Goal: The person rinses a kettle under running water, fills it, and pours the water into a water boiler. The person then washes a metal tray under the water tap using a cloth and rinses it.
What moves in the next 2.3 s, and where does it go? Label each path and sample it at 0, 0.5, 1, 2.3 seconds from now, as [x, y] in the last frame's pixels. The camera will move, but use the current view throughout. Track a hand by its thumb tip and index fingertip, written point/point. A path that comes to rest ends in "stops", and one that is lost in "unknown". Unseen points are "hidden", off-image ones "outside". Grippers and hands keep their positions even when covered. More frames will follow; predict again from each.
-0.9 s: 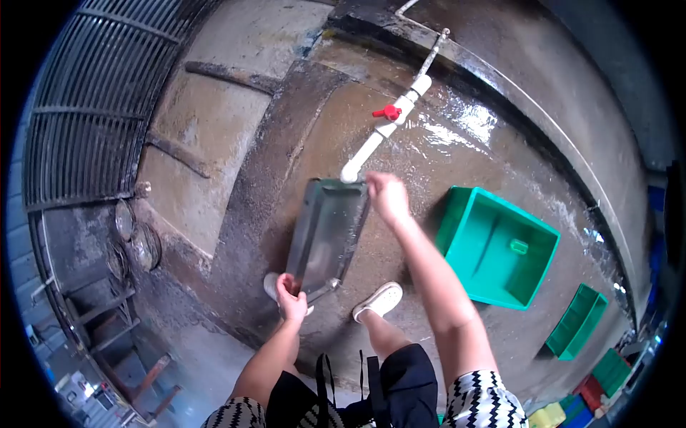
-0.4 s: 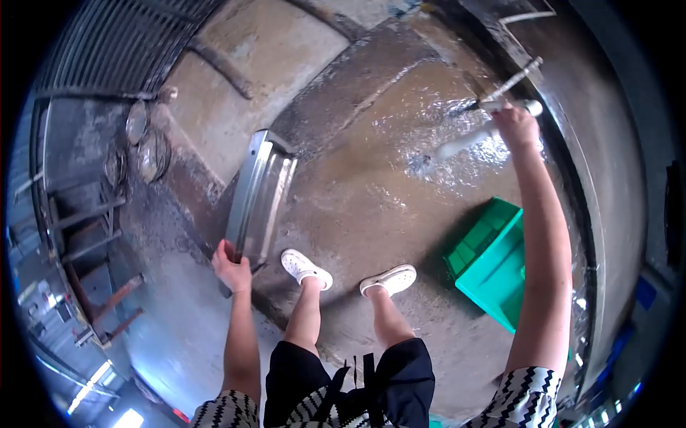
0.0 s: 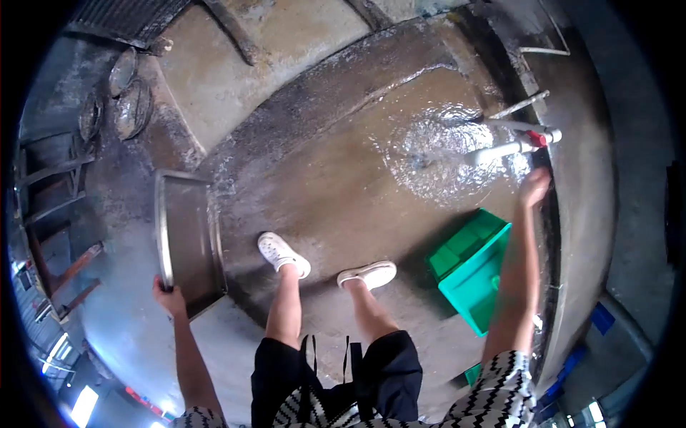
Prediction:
rectangular metal tray: [190, 241] [178, 256] [170, 281] [145, 301]
left hand: [174, 286]/[157, 275] [167, 294]/[154, 292] [162, 312]/[151, 315] [147, 335]/[138, 328]
right hand: [518, 166]/[521, 166] [466, 161]/[462, 163] [517, 143]/[524, 141] [509, 156]/[518, 165]

